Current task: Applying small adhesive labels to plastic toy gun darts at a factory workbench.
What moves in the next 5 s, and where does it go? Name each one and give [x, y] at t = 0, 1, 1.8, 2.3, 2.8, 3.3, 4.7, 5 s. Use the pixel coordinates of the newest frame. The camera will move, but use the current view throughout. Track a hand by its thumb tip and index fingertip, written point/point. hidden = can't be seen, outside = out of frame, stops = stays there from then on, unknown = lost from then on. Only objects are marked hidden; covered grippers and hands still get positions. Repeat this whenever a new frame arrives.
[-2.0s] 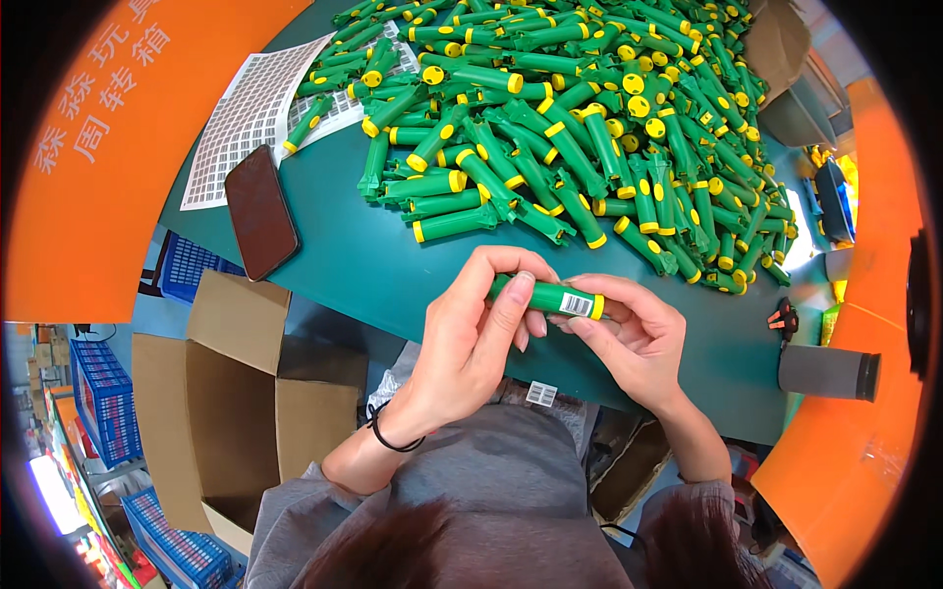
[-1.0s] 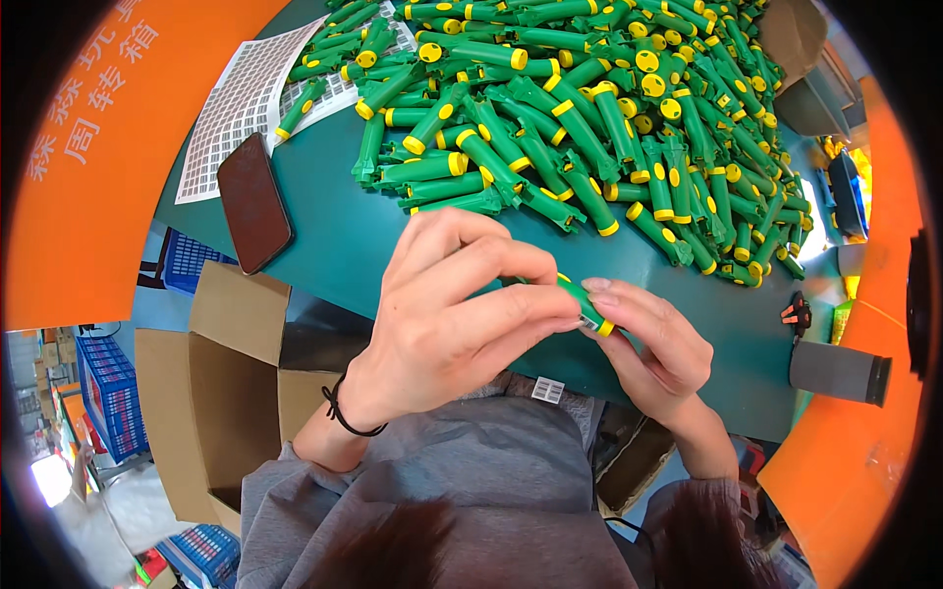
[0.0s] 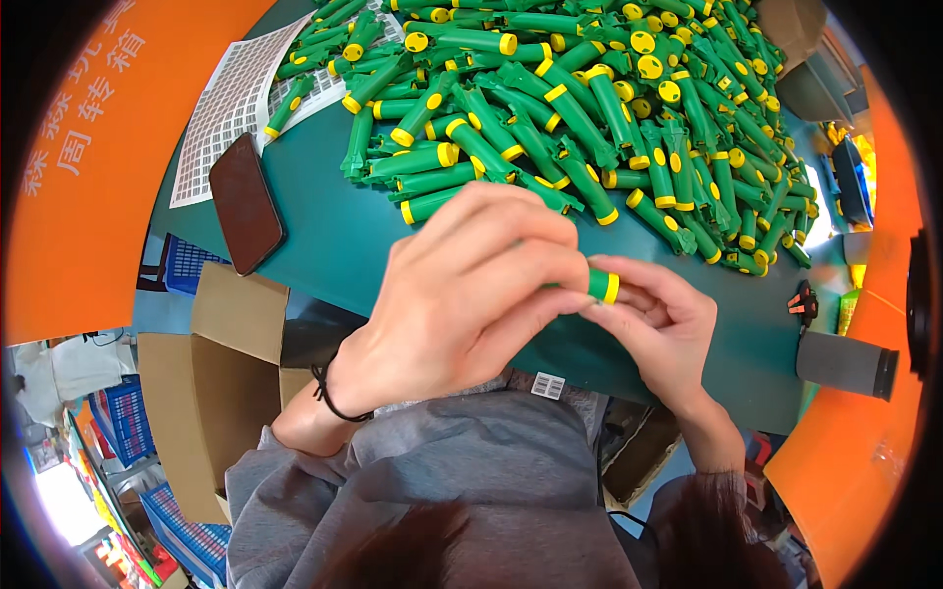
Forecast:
green toy dart with yellow cap: [586, 281] [548, 284] [552, 281] [554, 280] [553, 280] [551, 286] [623, 330] [623, 330]
left hand: [561, 300]/[566, 278] [567, 288]/[560, 280] [565, 286]/[561, 276] [568, 287]/[564, 276] [570, 293]/[559, 271] [583, 300]/[576, 294] [567, 430]/[588, 414] [557, 434]/[563, 420]

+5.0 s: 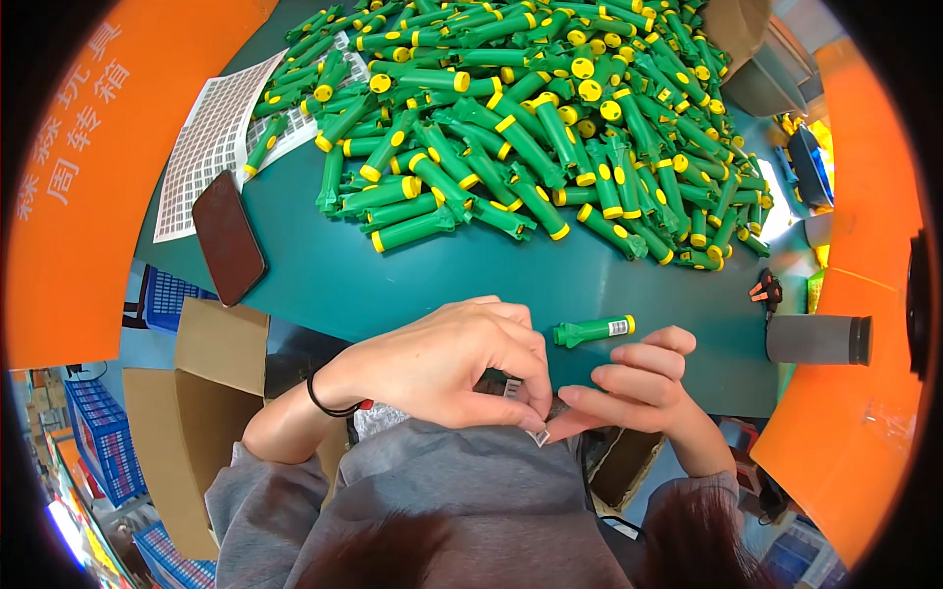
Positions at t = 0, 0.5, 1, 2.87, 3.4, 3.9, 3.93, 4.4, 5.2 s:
green toy dart with yellow cap: [611, 231] [611, 231] [601, 252] [559, 279] [560, 278] [552, 297] [555, 299] [569, 296] [629, 300]
small barcode label: [539, 434] [540, 363] [568, 271] [589, 280] [591, 278] [585, 300] [582, 299] [598, 307] [651, 309]
left hand: [529, 431]/[533, 418] [520, 362]/[521, 353] [546, 276]/[547, 267] [559, 278]/[559, 268] [558, 273]/[560, 266] [577, 280]/[565, 233] [581, 280]/[568, 230] [556, 262]/[553, 255] [479, 358]/[481, 347]
right hand: [543, 423]/[565, 395] [572, 340]/[593, 277] [623, 258]/[609, 225] [589, 301]/[587, 249] [591, 298]/[590, 246] [593, 313]/[589, 266] [593, 311]/[589, 264] [607, 314]/[605, 275] [508, 407]/[495, 398]

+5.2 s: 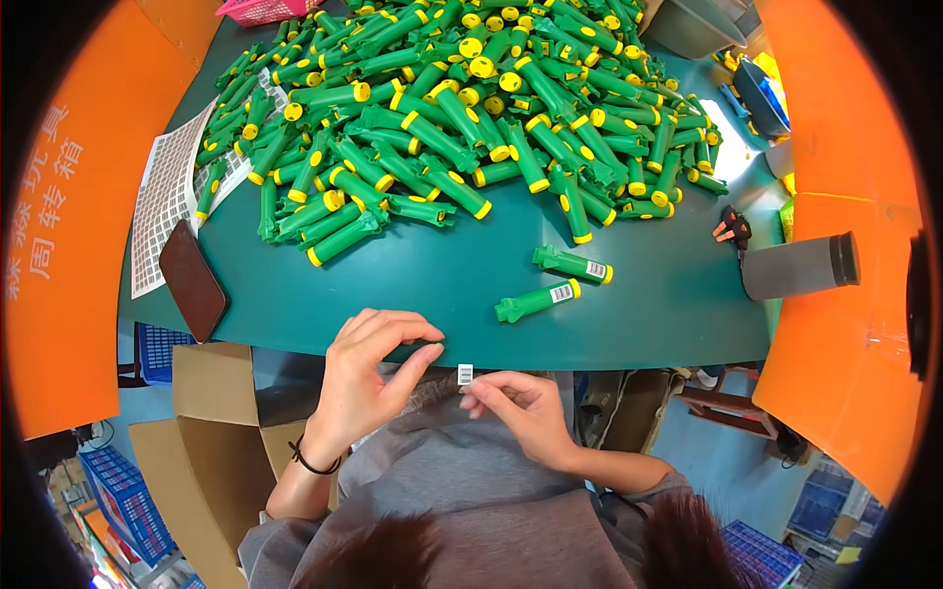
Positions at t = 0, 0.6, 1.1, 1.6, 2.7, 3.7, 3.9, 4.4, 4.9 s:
green toy dart with yellow cap: [575, 209] [575, 209] [575, 209] [553, 203] [485, 266] stops
small barcode label: [466, 374] [460, 391] hidden hidden [500, 249] [504, 246] [506, 246] [507, 242] [513, 257]
left hand: [430, 349]/[429, 338] [434, 350]/[432, 336] [452, 395]/[460, 384] [473, 285]/[461, 226] [489, 261]/[485, 254] [487, 258]/[484, 251] [487, 256]/[484, 249] [492, 256]/[488, 245] [495, 252]/[482, 214]
right hand: [475, 393]/[462, 387] [479, 401]/[472, 400] [497, 394]/[486, 371] [565, 231]/[580, 205] [531, 286]/[521, 238] [533, 278]/[525, 230] [534, 278]/[526, 230] [535, 277]/[528, 230] [537, 282]/[526, 242]

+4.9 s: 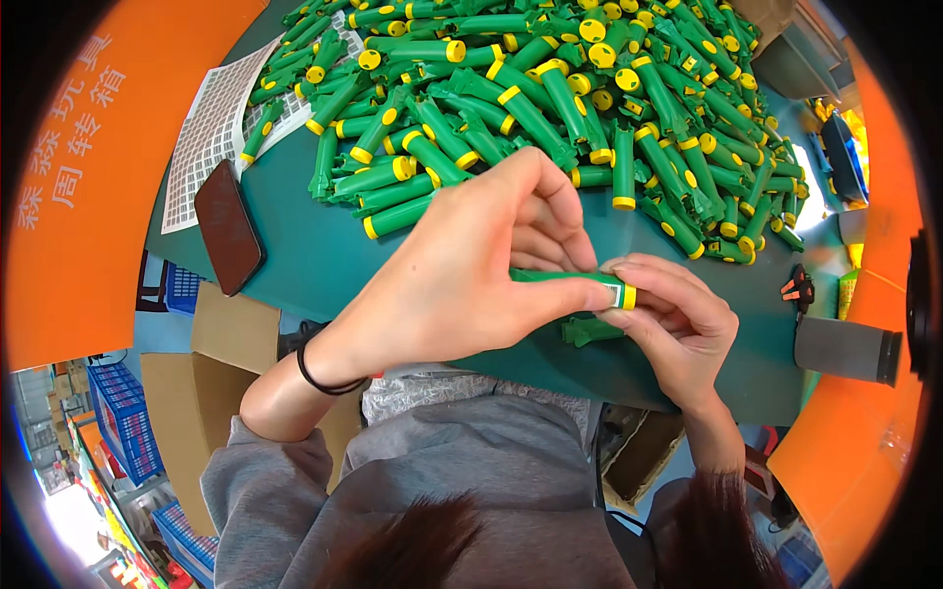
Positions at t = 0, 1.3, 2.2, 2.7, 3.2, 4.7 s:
green toy dart with yellow cap: [592, 331] [584, 333] [263, 423] hidden hidden hidden
green toy dart with yellow cap: hidden [600, 313] [259, 425] hidden hidden hidden
green toy dart with yellow cap: [572, 286] [605, 299] [260, 425] hidden hidden hidden
sheet of barcode labels: [209, 128] [209, 128] [209, 128] [229, 128] [210, 89] [635, 322]
left hand: [586, 277]/[578, 228] [589, 345]/[611, 269] [247, 406]/[230, 407] [189, 129]/[191, 139] [158, 64]/[175, 61] [519, 304]/[548, 290]
right hand: [614, 312]/[615, 269] [599, 343]/[617, 264] unknown

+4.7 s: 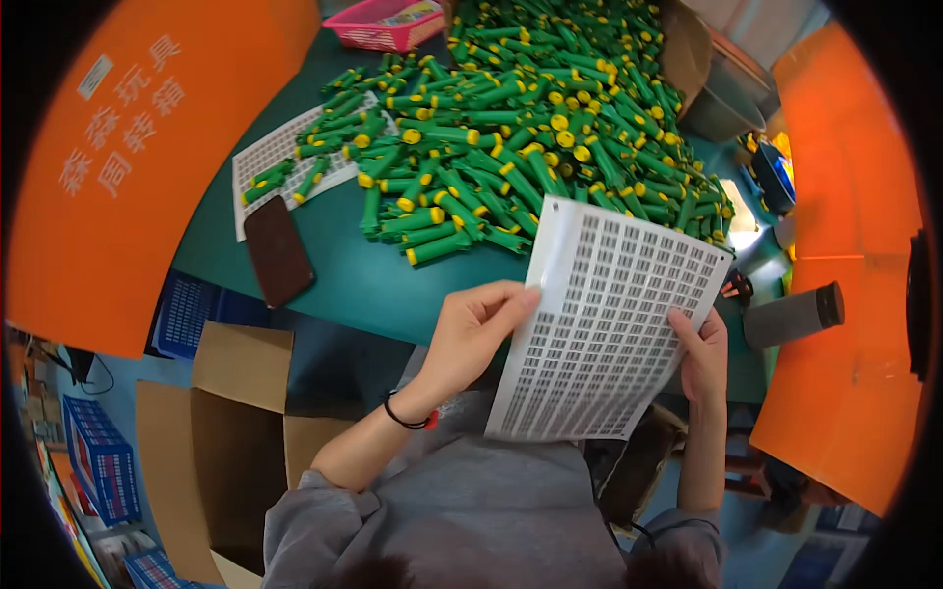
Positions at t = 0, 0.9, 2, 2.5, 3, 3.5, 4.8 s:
green toy dart with yellow cap: [523, 219] [523, 219] [523, 219] [523, 219] [523, 219] [523, 219] [548, 233]
sheet of barcode labels: [604, 324] [577, 344] [558, 346] stops
small barcode label: hidden hidden hidden hidden hidden [535, 297] [509, 281]
left hand: [525, 294]/[541, 291] [519, 320]/[511, 265] [516, 298]/[515, 277] [522, 313]/[530, 281] [517, 311]/[525, 290] [517, 305]/[526, 287] [504, 289]/[494, 269]
right hand: [675, 316]/[671, 292] [636, 315]/[651, 276] [555, 312]/[549, 302] [554, 318]/[549, 290] [552, 308]/[549, 292] [548, 304]/[544, 289] [565, 262]/[558, 247]

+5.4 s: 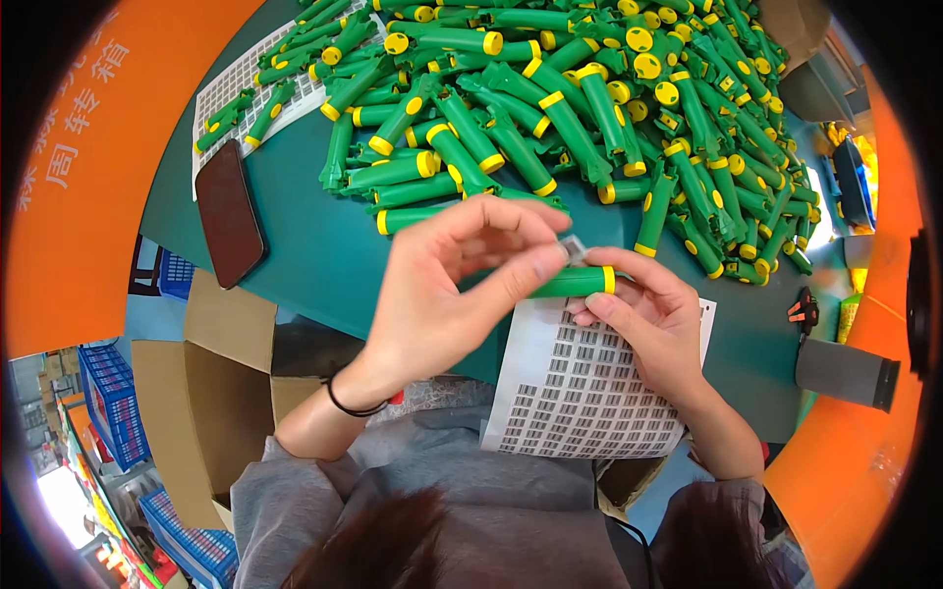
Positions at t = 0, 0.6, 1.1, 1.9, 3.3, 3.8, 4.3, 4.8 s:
green toy dart with yellow cap: [567, 281] [558, 281] [558, 280] [555, 280] [488, 273] [494, 279] [573, 358] [577, 358]
gray-green plastic basin: [813, 91] [813, 91] [813, 91] [813, 91] [813, 91] [813, 91] [813, 91] [825, 57]
small barcode label: [573, 249] [580, 282] [578, 282] [579, 282] hidden hidden hidden hidden
left hand: [551, 268]/[547, 230] [558, 277]/[552, 273] [557, 274]/[552, 271] [559, 272]/[550, 269] [480, 259]/[494, 277] [510, 305]/[508, 280] [566, 366]/[577, 348] [571, 365]/[578, 351]
right hand: [595, 303]/[589, 252] [588, 305]/[582, 254] [586, 307]/[580, 255] [583, 310]/[581, 257] [666, 260]/[664, 231] [565, 325]/[555, 296] [828, 89]/[816, 99] [838, 97]/[864, 109]

